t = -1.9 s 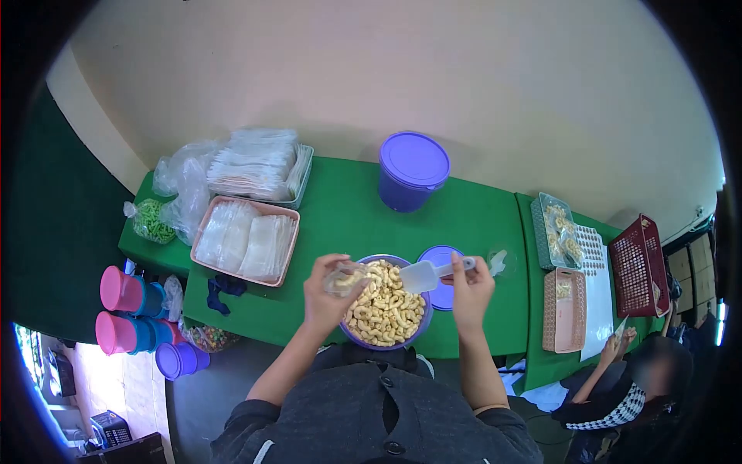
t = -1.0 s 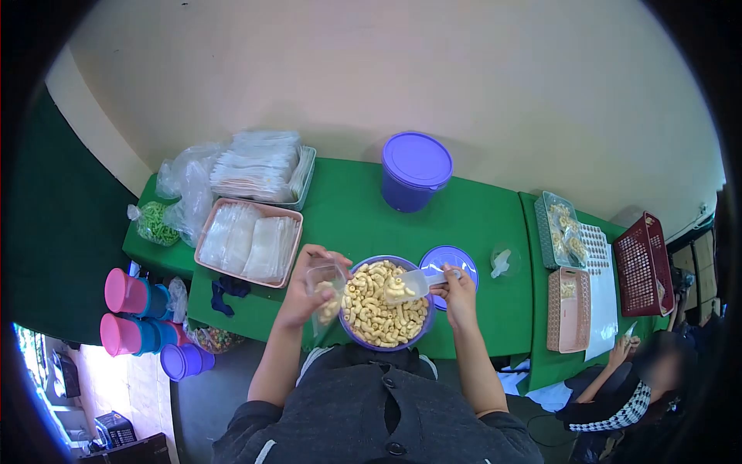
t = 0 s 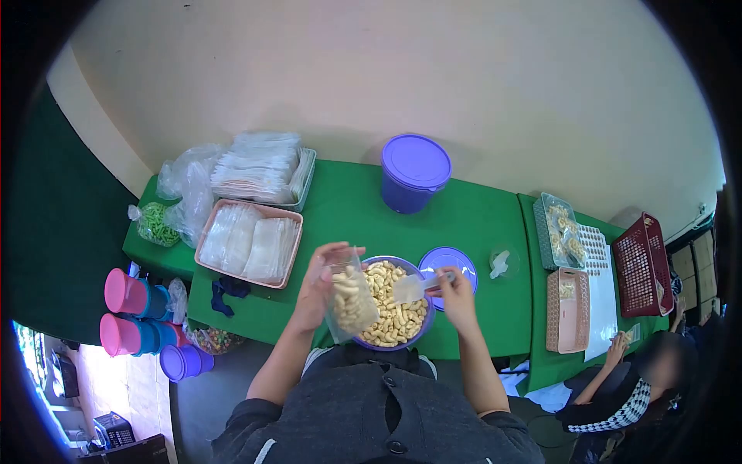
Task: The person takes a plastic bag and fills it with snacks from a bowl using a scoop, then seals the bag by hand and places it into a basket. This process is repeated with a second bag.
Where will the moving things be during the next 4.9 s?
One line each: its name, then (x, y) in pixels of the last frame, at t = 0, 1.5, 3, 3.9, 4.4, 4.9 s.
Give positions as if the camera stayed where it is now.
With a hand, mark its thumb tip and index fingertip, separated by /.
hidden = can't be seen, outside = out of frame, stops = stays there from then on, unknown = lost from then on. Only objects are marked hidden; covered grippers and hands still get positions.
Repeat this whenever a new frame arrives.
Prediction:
clear plastic zip bag: (349, 297) (397, 304) (571, 278) (567, 330) stops
clear plastic zip bag: hidden hidden hidden (272, 251) (253, 245) (381, 253)
left hand: (330, 270)/(344, 242) (384, 299)/(383, 291) (269, 280)/(268, 263) (259, 288)/(261, 278) (250, 259)/(244, 260) (360, 291)/(365, 269)
right hand: (441, 270)/(437, 269) (404, 298)/(401, 291) (588, 292)/(586, 288) (514, 252)/(512, 245) (459, 258)/(455, 251) (378, 300)/(383, 269)

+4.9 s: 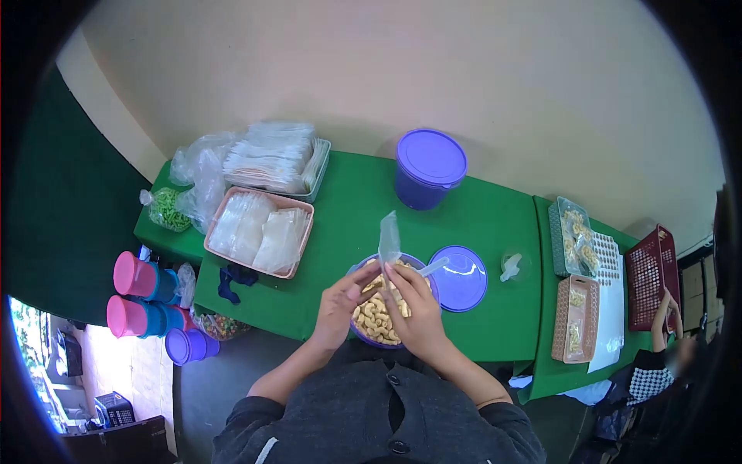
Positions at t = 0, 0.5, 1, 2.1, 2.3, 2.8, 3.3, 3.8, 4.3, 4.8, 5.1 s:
clear plastic zip bag: (388, 249) (375, 276) (385, 238) (376, 273) (374, 277) (363, 300) (369, 306) (376, 293) (375, 302) stops
left hand: (363, 288)/(371, 265) (385, 298)/(385, 289) (368, 290)/(362, 284) (394, 320)/(393, 306) (391, 321)/(392, 306) (394, 340)/(403, 300) (382, 319)/(385, 290) (382, 300)/(375, 267) (392, 310)/(377, 284) (384, 305)/(389, 288) (381, 300)/(375, 280)
right hand: (382, 298)/(389, 267) (403, 296)/(403, 288) (378, 306)/(387, 283) (402, 310)/(392, 285) (399, 307)/(392, 281) (395, 319)/(390, 304) (396, 312)/(395, 301) (386, 307)/(389, 299) (390, 313)/(387, 306) (390, 323)/(403, 291) (394, 310)/(409, 281)

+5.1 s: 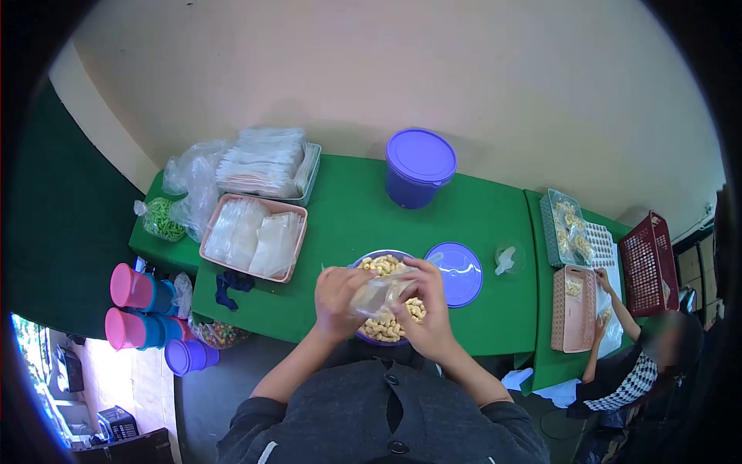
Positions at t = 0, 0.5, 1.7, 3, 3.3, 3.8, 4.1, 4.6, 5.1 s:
translucent plastic scoop: (414, 269) (414, 269) (404, 274) (400, 265) (411, 261) (420, 277) (427, 259) (401, 275) (409, 270)
clear plastic zip bag: (377, 296) (352, 326) (290, 289) (323, 275) (348, 282) (369, 291) (348, 276) (337, 273) (337, 272)
left hand: (378, 296)/(371, 276) (390, 333)/(363, 298) (319, 303)/(275, 253) (344, 284)/(321, 248) (367, 297)/(354, 255) (392, 311)/(382, 263) (366, 289)/(348, 252) (356, 281)/(337, 247) (354, 282)/(335, 248)
right hand: (391, 304)/(404, 275) (381, 285)/(363, 285) (416, 264)/(422, 255) (425, 250)/(425, 248) (446, 246)/(446, 242) (435, 289)/(453, 274) (448, 250)/(453, 246) (417, 268)/(420, 265) (439, 261)/(437, 261)

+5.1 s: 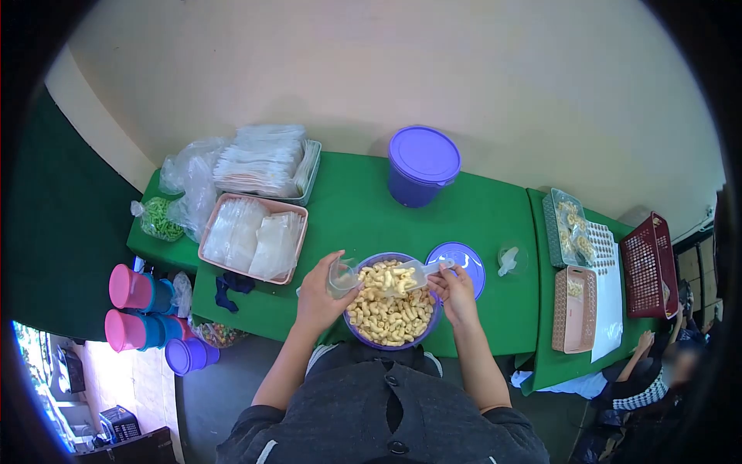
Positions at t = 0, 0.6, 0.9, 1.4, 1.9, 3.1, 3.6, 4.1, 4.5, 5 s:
translucent plastic scoop: (414, 275) (422, 290) (428, 287) (400, 321) (404, 300) (412, 284) (430, 280) (420, 291) (429, 286) (428, 294)
clear plastic zip bag: (341, 278) (371, 301) (370, 296) (322, 285) (324, 280) (320, 284) (362, 300) (371, 304) (370, 302) (346, 299)
left hand: (358, 288)/(338, 253) (388, 322)/(384, 277) (387, 313)/(380, 272) (321, 272)/(315, 241) (336, 272)/(322, 245) (334, 273)/(317, 248) (382, 318)/(375, 276) (392, 322)/(386, 278) (391, 317)/(378, 272) (319, 275)/(336, 257)
right hand: (444, 265)/(441, 264) (446, 278)/(457, 269) (458, 278)/(470, 269) (411, 312)/(412, 301) (417, 297)/(421, 286) (435, 273)/(439, 270) (464, 263)/(464, 260) (454, 271)/(458, 263) (468, 269)/(470, 262) (440, 280)/(461, 262)

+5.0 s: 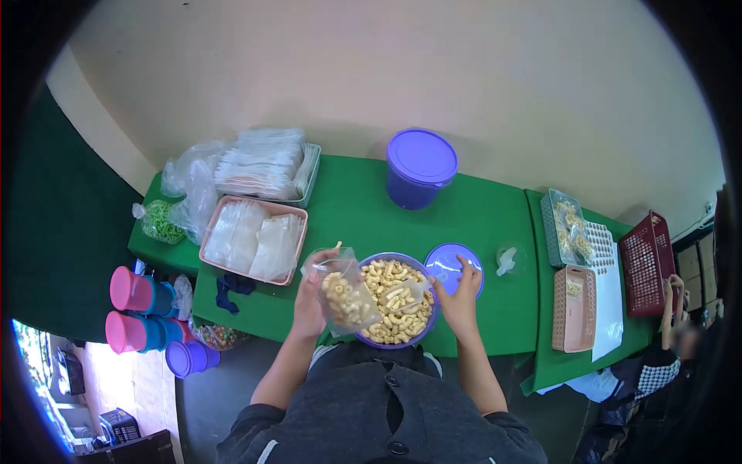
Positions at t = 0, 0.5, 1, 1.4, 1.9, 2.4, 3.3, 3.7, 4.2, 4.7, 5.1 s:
clear plastic zip bag: (343, 293) (382, 311) (382, 319) (555, 271) (574, 299) hidden hidden hidden hidden hidden hidden
clear plastic zip bag: hidden hidden (277, 245) (278, 245) (311, 238) (355, 270) (368, 290) (359, 309) (368, 312) (291, 279) (290, 278)
left hand: (317, 272)/(334, 255) (375, 289)/(373, 293) (372, 295)/(377, 292) (281, 280)/(285, 262) (303, 260)/(296, 256) (382, 301)/(371, 290) (386, 306)/(384, 288) (390, 316)/(362, 288) (388, 328)/(367, 300) (306, 274)/(277, 244) (306, 275)/(283, 248)
right hand: (438, 279)/(459, 261) (391, 295)/(389, 287) (409, 300)/(404, 300) (564, 294)/(560, 289) (545, 280)/(545, 277) (383, 300)/(386, 279) (405, 291)/(399, 285) (381, 275)/(368, 281) (391, 270)/(377, 284) (432, 276)/(435, 264) (434, 273)/(435, 268)

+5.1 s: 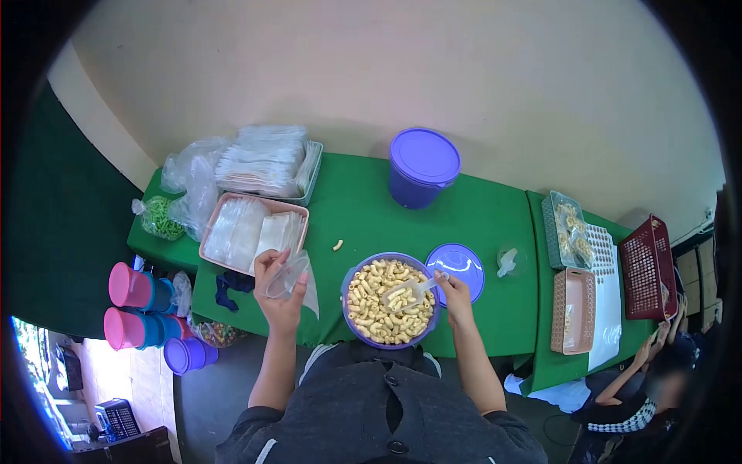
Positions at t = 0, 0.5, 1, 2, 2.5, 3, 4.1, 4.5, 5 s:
translucent plastic scoop: (409, 293) (412, 273) (405, 279) (424, 285) (433, 264) (406, 274) (420, 274) (419, 280) (419, 280)
clear plastic zip bag: (292, 278) (305, 280) (312, 277) (373, 293) (348, 276) (336, 275) (351, 281) (380, 305) (387, 304)
left hand: (309, 275)/(285, 248) (326, 281)/(304, 247) (332, 281)/(312, 247) (398, 310)/(396, 271) (366, 283)/(349, 255) (352, 279)/(332, 253) (361, 290)/(345, 255) (365, 283)/(373, 274) (381, 295)/(382, 291)
right hand: (435, 274)/(437, 269) (429, 258)/(423, 262) (429, 261)/(419, 272) (443, 270)/(436, 274) (454, 253)/(449, 256) (429, 250)/(423, 263) (458, 256)/(447, 260) (413, 287)/(417, 269) (396, 299)/(396, 295)

